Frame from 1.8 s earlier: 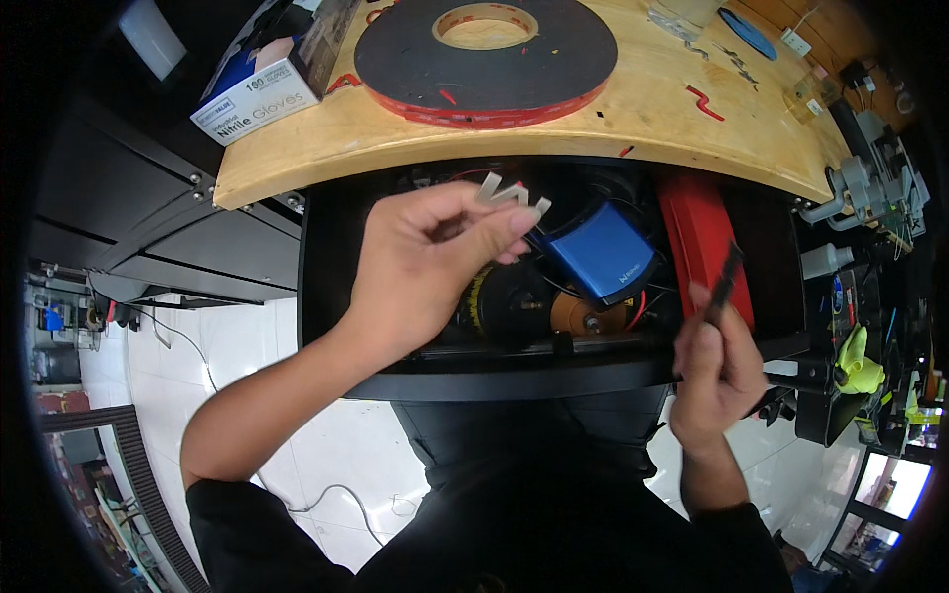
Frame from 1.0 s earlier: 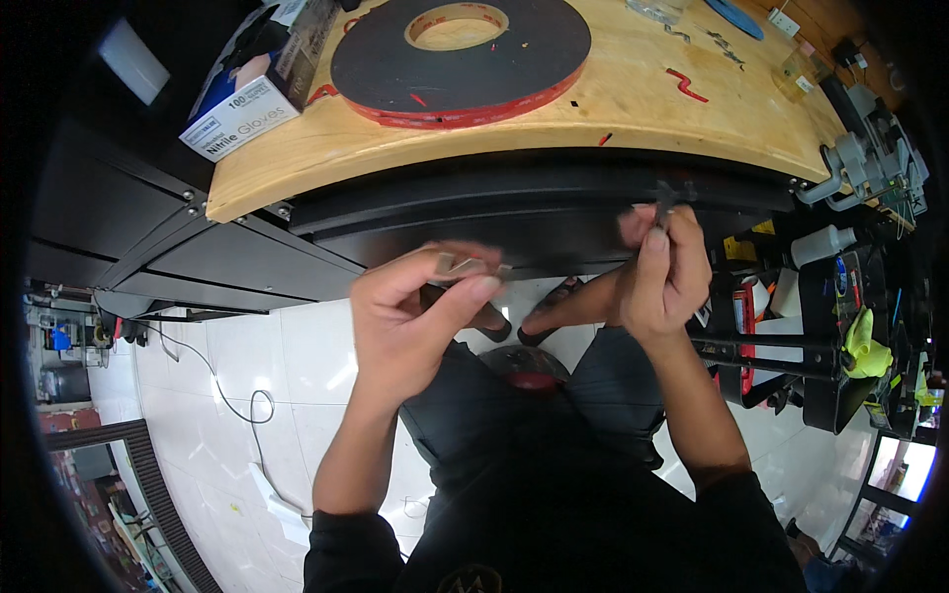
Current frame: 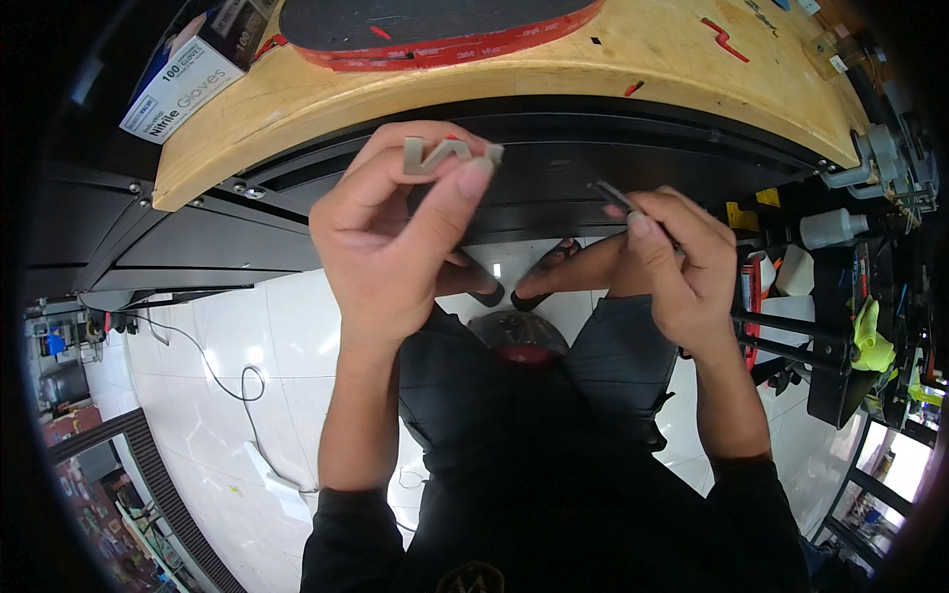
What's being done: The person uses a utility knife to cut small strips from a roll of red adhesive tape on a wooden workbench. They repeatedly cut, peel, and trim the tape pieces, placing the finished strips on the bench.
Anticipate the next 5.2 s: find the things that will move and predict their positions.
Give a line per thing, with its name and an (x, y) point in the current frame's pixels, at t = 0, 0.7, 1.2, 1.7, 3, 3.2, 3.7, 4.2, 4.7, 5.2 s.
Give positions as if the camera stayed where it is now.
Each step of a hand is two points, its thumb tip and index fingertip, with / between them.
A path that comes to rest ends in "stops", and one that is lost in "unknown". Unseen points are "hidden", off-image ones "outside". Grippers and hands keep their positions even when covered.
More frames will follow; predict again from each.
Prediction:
silver utility knife: (638, 213) (546, 120) (536, 114) (540, 109) (546, 103) (549, 102) (555, 101) (664, 176) (643, 192) (692, 170)
metal letter M emblem: (452, 154) (438, 104) (438, 102) (436, 101) (435, 102) (433, 102) (435, 104) (440, 104) (499, 176) (605, 187)
left hand: (476, 173)/(479, 152) (457, 115)/(460, 105) (461, 115)/(460, 106) (451, 111)/(459, 111) (444, 107)/(460, 114) (444, 109)/(460, 116) (448, 105)/(464, 119) (450, 105)/(472, 112) (504, 183)/(520, 183) (600, 198)/(603, 189)
right hand: (639, 217)/(624, 204) (610, 152)/(571, 108) (601, 142)/(565, 103) (604, 138)/(569, 102) (614, 133)/(576, 91) (623, 133)/(579, 91) (632, 135)/(585, 93) (703, 222)/(680, 168) (665, 248)/(631, 163) (638, 198)/(639, 188)

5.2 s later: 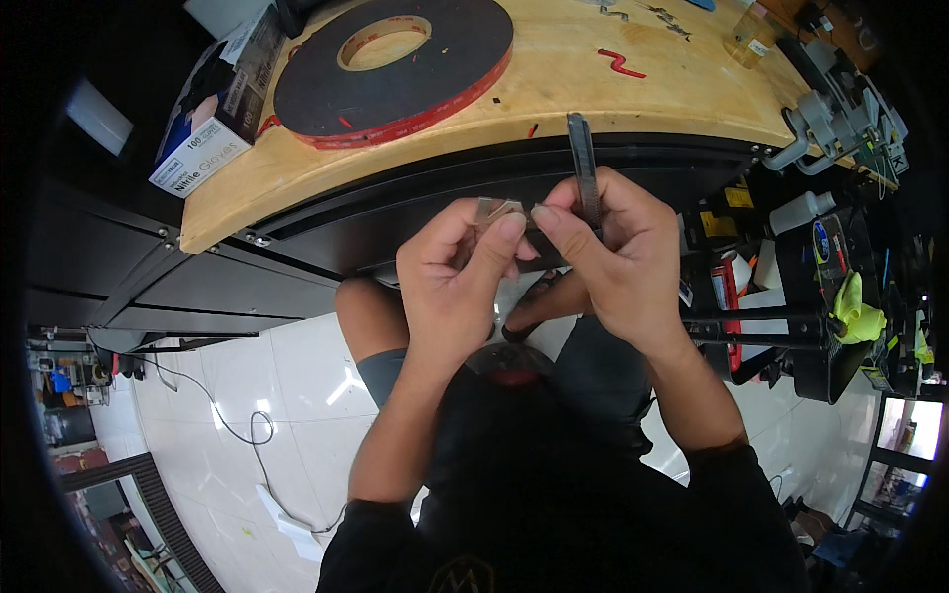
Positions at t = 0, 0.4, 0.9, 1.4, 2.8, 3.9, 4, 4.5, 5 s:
silver utility knife: (587, 185) (579, 186) (612, 127) (615, 190) (616, 246) (561, 310) (559, 307) (550, 225) (536, 212)
metal letter M emblem: (506, 212) (521, 206) (561, 87) (573, 94) stops
left hand: (516, 222)/(522, 215) (539, 222)/(536, 208) (488, 233)/(490, 254) (531, 260)/(521, 227) (335, 182)/(319, 152) (383, 136)/(375, 77) (399, 147)/(378, 90) (429, 173)/(338, 109) (418, 186)/(334, 128)
right hand: (544, 217)/(547, 209) (553, 219)/(553, 204) (616, 132)/(597, 99) (612, 188)/(610, 160) (586, 263)/(569, 248) (586, 324)/(552, 286) (582, 323)/(550, 282) (577, 260)/(552, 223) (557, 247)/(534, 209)

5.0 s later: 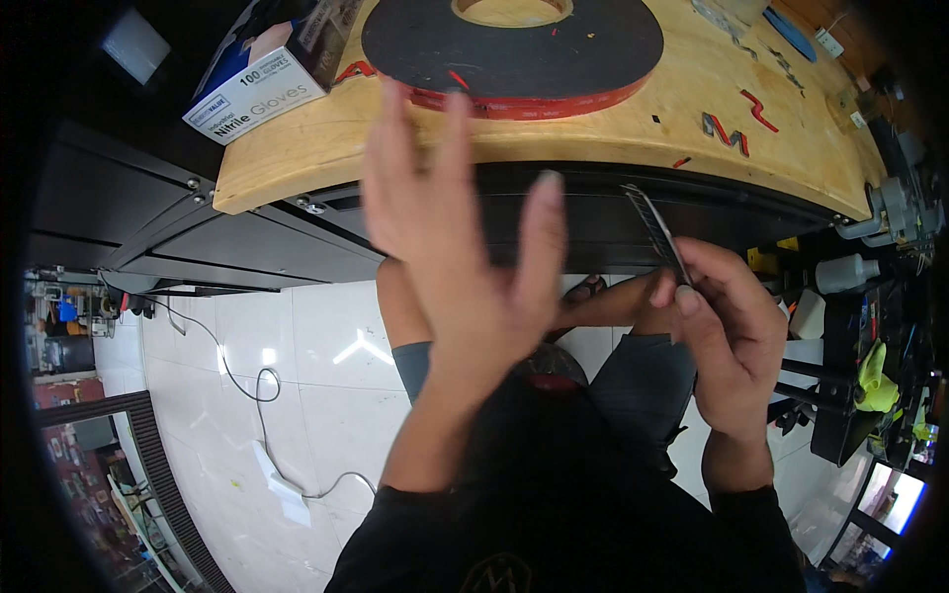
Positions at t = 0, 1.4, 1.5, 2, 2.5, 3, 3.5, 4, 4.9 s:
silver utility knife: (670, 252) (622, 76) (652, 54) (699, 335) (639, 312) (604, 298) (573, 309) (568, 303) (575, 274)
large roll of red adhesive tape: (512, 34) (529, 70) (537, 70) (557, 63) (546, 47) (532, 108) stops
left hand: (541, 189)/(459, 92) (478, 182)/(437, 79) (492, 175)/(480, 73) (518, 222)/(477, 95) (550, 164)/(488, 86) (493, 161)/(509, 91) (516, 147)/(538, 88) (515, 135)/(488, 58) (533, 155)/(467, 62)
right hand: (686, 296)/(668, 248) (607, 183)/(581, 59) (620, 149)/(606, 37) (707, 367)/(682, 346) (661, 353)/(595, 314) (627, 328)/(565, 333) (593, 322)/(538, 267) (581, 298)/(532, 279) (573, 257)/(561, 226)

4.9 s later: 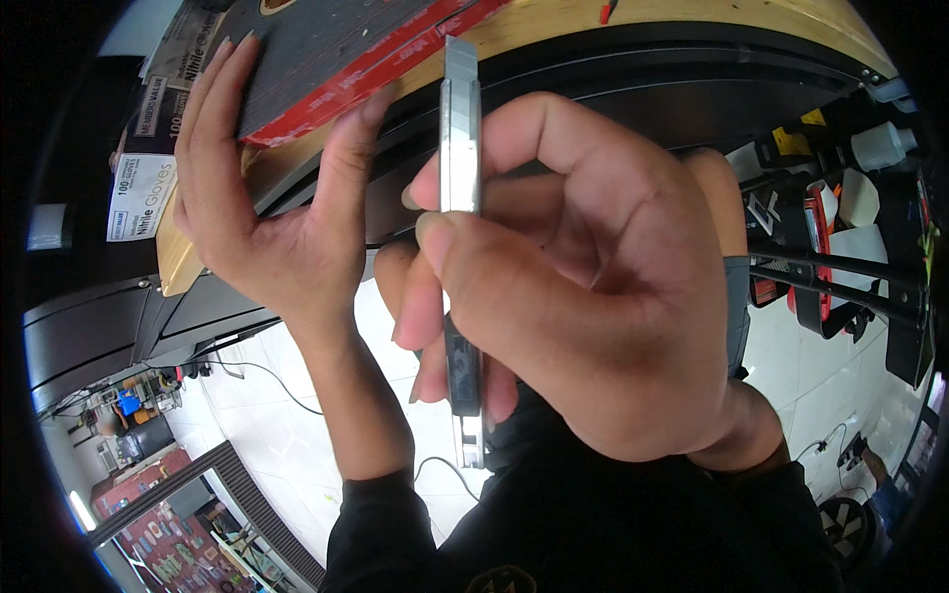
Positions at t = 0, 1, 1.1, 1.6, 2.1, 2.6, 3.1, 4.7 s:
large roll of red adhesive tape: (348, 33) (348, 33) (348, 33) (348, 33) (348, 33) (348, 33) (348, 33) (365, 23)
left hand: (395, 99)/(264, 50) (372, 99)/(268, 42) (374, 98)/(270, 40) (377, 103)/(271, 44) (368, 99)/(269, 40) (377, 103)/(270, 38) (375, 102)/(268, 43) (345, 102)/(272, 42)

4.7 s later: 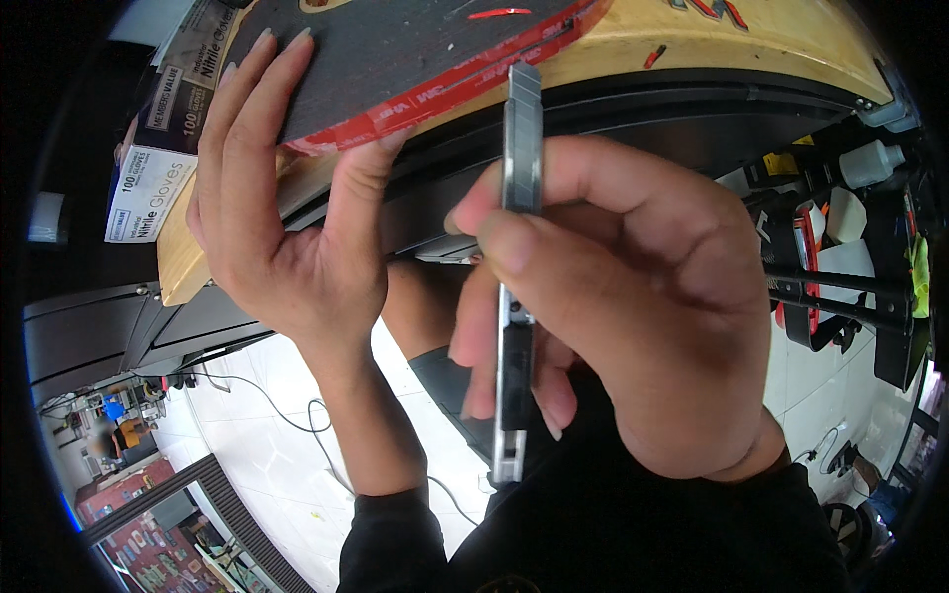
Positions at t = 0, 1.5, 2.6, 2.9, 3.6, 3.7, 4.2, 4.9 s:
silver utility knife: (517, 274) (470, 295) (452, 303) (448, 297) (437, 296) (436, 297) (432, 293) (410, 330)
large roll of red adhesive tape: (415, 39) (411, 32) (404, 20) stops
left hand: (385, 119)/(318, 44) (436, 78)/(337, 4) (445, 97)/(348, 11) (438, 101)/(352, 19) (439, 105)/(344, 27) (445, 95)/(348, 19) (421, 110)/(332, 38) (421, 98)/(329, 25)
right hand: (500, 203)/(470, 208) (477, 201)/(423, 209) (454, 218)/(419, 217) (440, 231)/(424, 247) (428, 236)/(417, 247) (428, 238)/(415, 249) (418, 241)/(412, 255) (399, 241)/(386, 263)

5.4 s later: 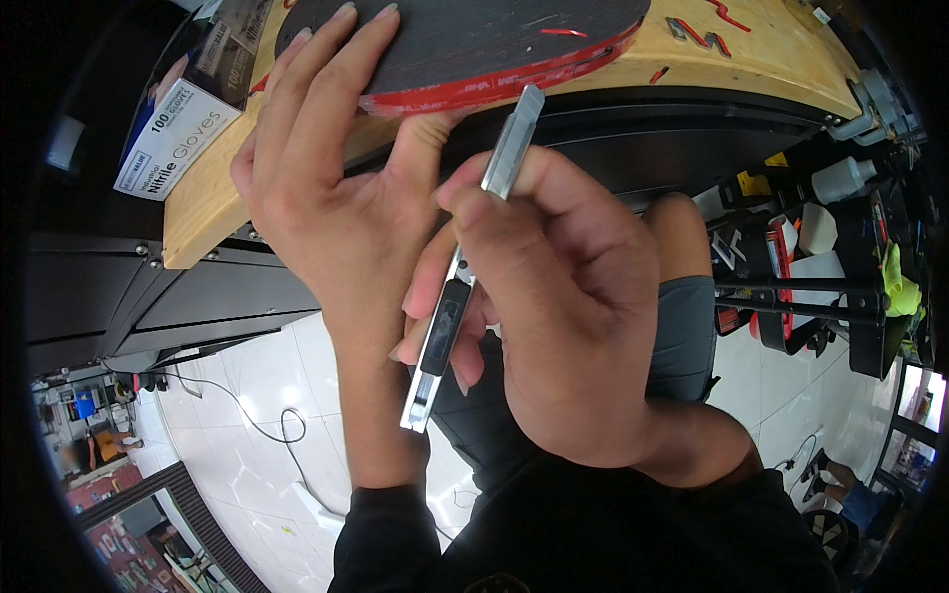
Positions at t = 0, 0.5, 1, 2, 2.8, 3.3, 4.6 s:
silver utility knife: (467, 258) (466, 256) (470, 255) (524, 262) (439, 376) (656, 254) (610, 165)
left hand: (496, 95)/(421, 9) (514, 85)/outside (495, 80)/outside (464, 94)/(397, 16) (459, 96)/(392, 17) (386, 139)/(213, 59) (540, 94)/(509, 11)
right hand: (468, 188)/(446, 212) (455, 198)/(449, 226) (453, 194)/(454, 233) (512, 197)/(467, 212) (426, 373)/(390, 370) (672, 275)/(586, 202) (603, 208)/(590, 171)

